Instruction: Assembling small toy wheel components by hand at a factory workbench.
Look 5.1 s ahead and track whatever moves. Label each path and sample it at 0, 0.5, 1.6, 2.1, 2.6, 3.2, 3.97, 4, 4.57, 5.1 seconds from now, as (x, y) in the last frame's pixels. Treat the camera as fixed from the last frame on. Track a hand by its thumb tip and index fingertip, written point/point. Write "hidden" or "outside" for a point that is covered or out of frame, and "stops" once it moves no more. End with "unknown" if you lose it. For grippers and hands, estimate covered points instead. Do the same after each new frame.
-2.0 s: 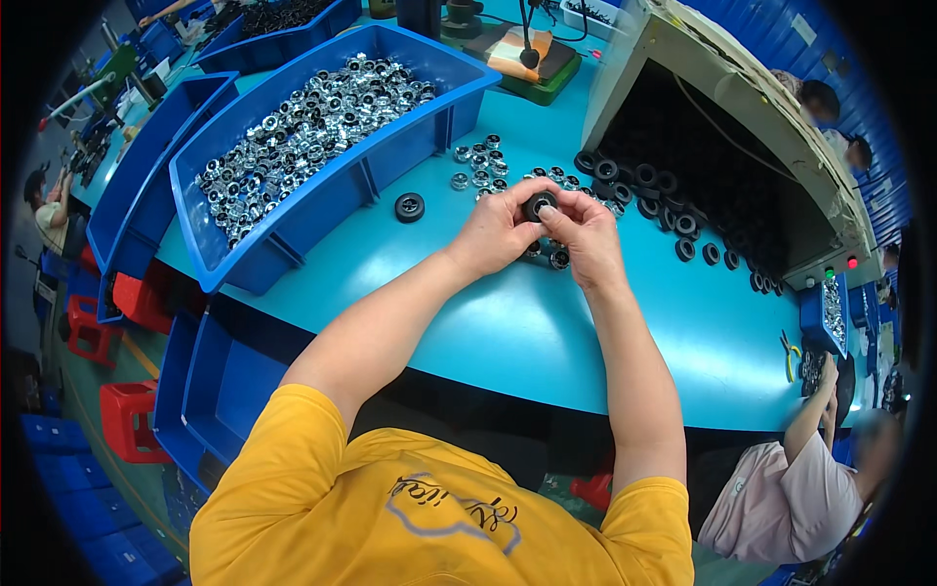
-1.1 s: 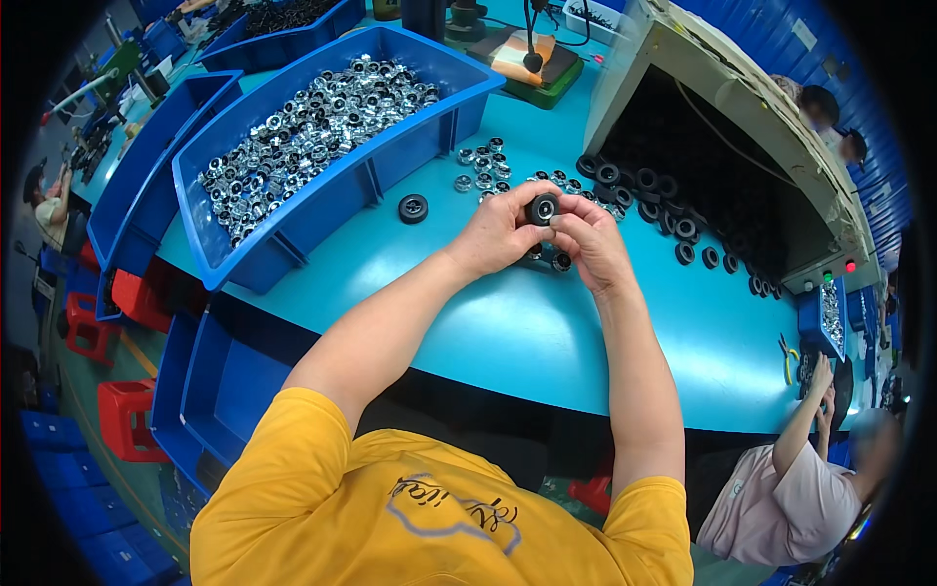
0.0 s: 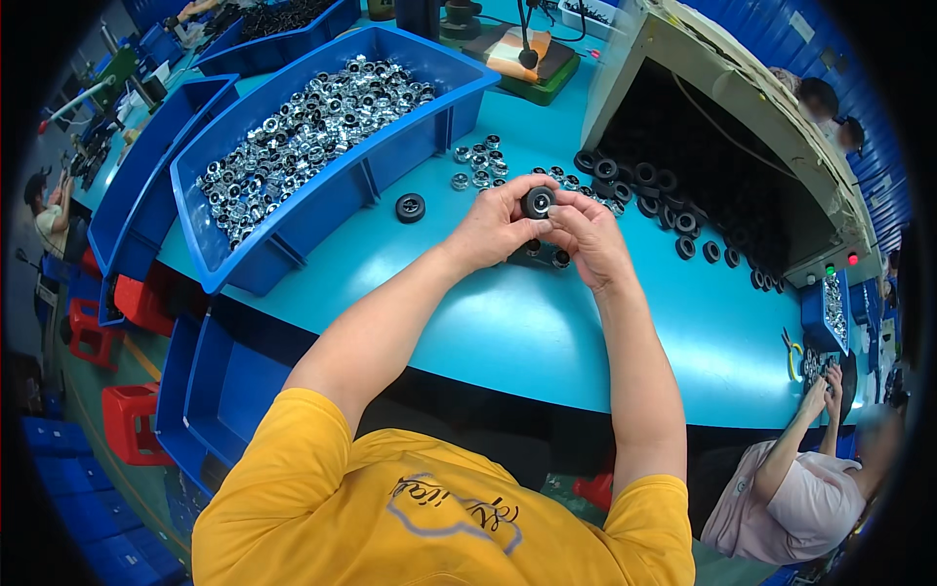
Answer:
black rubber toy tire: (537, 202) (533, 209) (539, 196) (399, 214) (365, 243) (376, 242) stops
chrome toy wheel hub: (540, 202) (536, 211) (541, 196) (399, 214) (365, 241) (376, 241) stops
black rubber toy tire: (684, 246) (684, 246) (684, 246) (688, 246) (691, 247) (576, 210) (516, 239) (515, 241) (524, 220) (521, 227)
left hand: (546, 228)/(554, 187) (542, 230)/(554, 190) (549, 222)/(551, 182) (410, 243)/(396, 204) (376, 267)/(361, 230) (519, 273)/(529, 253) (411, 254)/(413, 229) (439, 262)/(441, 235) (548, 228)/(538, 228) (517, 201)/(542, 224)
right hand: (549, 213)/(539, 196) (543, 216)/(540, 201) (561, 200)/(553, 191) (678, 208)/(679, 201) (680, 251)/(694, 242) (601, 202)/(589, 206) (534, 231)/(535, 238) (536, 230)/(534, 239) (583, 230)/(589, 222) (573, 257)/(575, 236)

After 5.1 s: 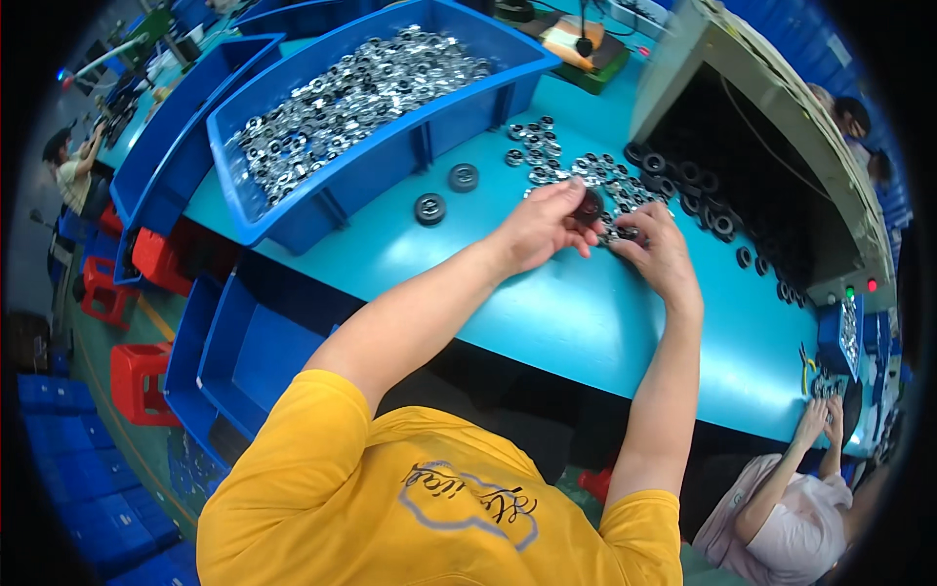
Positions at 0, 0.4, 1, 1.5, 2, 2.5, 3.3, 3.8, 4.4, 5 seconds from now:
chrome toy wheel hub: (613, 233) (622, 212) (608, 210) (610, 209) (613, 210) (611, 212) (607, 211) (605, 213) (609, 210) (614, 205)
left hand: (577, 182)/(598, 208) (572, 180)/(594, 201) (574, 177)/(592, 200) (569, 178)/(587, 195) (608, 227)/(597, 190) (610, 234)/(594, 192) (608, 238)/(586, 198) (612, 240)/(587, 200) (606, 225)/(587, 199) (553, 165)/(588, 192)
right hand: (620, 245)/(624, 225) (621, 221)/(628, 206) (605, 220)/(613, 207) (603, 223)/(608, 196) (600, 225)/(608, 200) (597, 226)/(604, 199) (592, 230)/(600, 201) (589, 232)/(596, 202) (596, 227)/(601, 200) (608, 218)/(617, 191)

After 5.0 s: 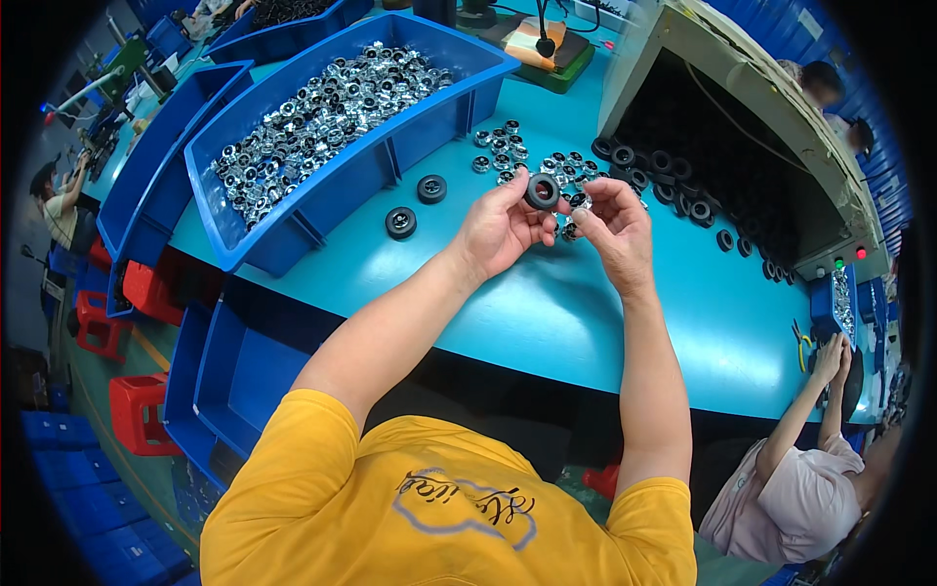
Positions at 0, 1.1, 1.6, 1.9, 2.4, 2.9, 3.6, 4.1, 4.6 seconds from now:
black rubber toy tire: (542, 192) (545, 204) (550, 206) (549, 199) (555, 206) (554, 207) (563, 210) stops
chrome toy wheel hub: (580, 201) hidden (553, 206) (551, 201) (557, 212) (560, 213) stops
left hand: (516, 168)/(553, 191) (558, 199)/(568, 196) (542, 183)/(571, 196) (555, 196)/(569, 190) (570, 215)/(577, 190) (565, 209)/(573, 198) (555, 219)/(571, 194) (567, 234)/(575, 188) (561, 234)/(576, 189)
right hand: (575, 214)/(582, 186) (556, 224)/(563, 198) (552, 225)/(557, 191) (558, 218)/(566, 182) (570, 209)/(561, 199) stops

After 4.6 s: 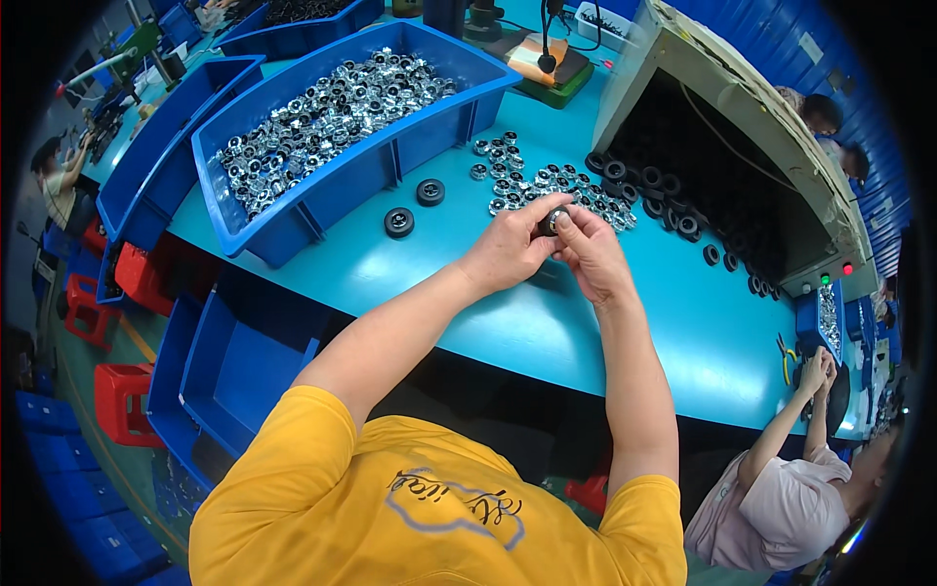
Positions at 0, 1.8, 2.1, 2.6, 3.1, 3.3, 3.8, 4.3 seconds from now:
left hand: (552, 240)/(568, 198) (551, 214)/(566, 194) (553, 237)/(570, 201) (548, 234)/(564, 199) (553, 230)/(564, 194) (561, 234)/(568, 198) (560, 239)/(572, 201) (550, 215)/(566, 199)

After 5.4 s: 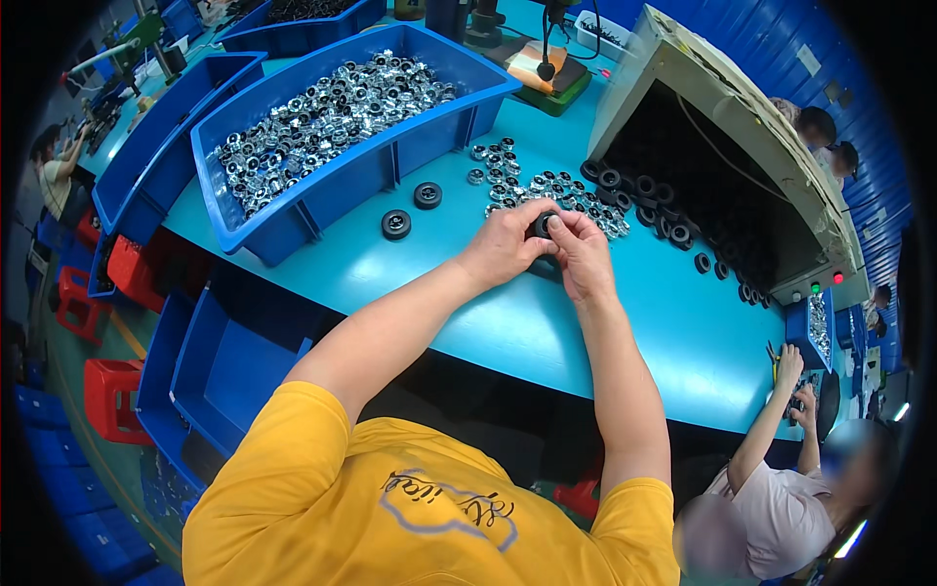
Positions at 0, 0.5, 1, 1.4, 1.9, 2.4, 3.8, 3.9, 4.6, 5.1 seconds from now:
black rubber toy tire: (545, 226) (544, 218) (548, 219) (544, 217) (366, 237) (359, 230) stops
chrome toy wheel hub: (544, 219) (546, 218) (550, 219) (545, 217) (366, 235) (359, 229) stops
black rubber toy tire: hidden hidden hidden hidden hidden (604, 192) (537, 211) (537, 211) (530, 215) (520, 217)
chrome toy wheel hub: hidden hidden hidden hidden hidden hidden (594, 235) (594, 235) (576, 213) (564, 222)
left hand: (550, 245)/(556, 211) (551, 244)/(559, 206) (552, 241)/(557, 208) (550, 237)/(551, 206) (369, 251)/(363, 213) (478, 228)/(495, 200) (528, 211)/(547, 187) (529, 211)/(548, 187) (538, 232)/(538, 200) (540, 241)/(536, 203)
right hand: (551, 217)/(550, 214) (566, 209)/(555, 211) (570, 209)/(563, 211) (579, 201)/(563, 208) (636, 199)/(626, 206) (618, 199)/(619, 192) (592, 247)/(595, 227) (593, 247)/(596, 227) (572, 223)/(581, 205) (556, 232)/(561, 209)

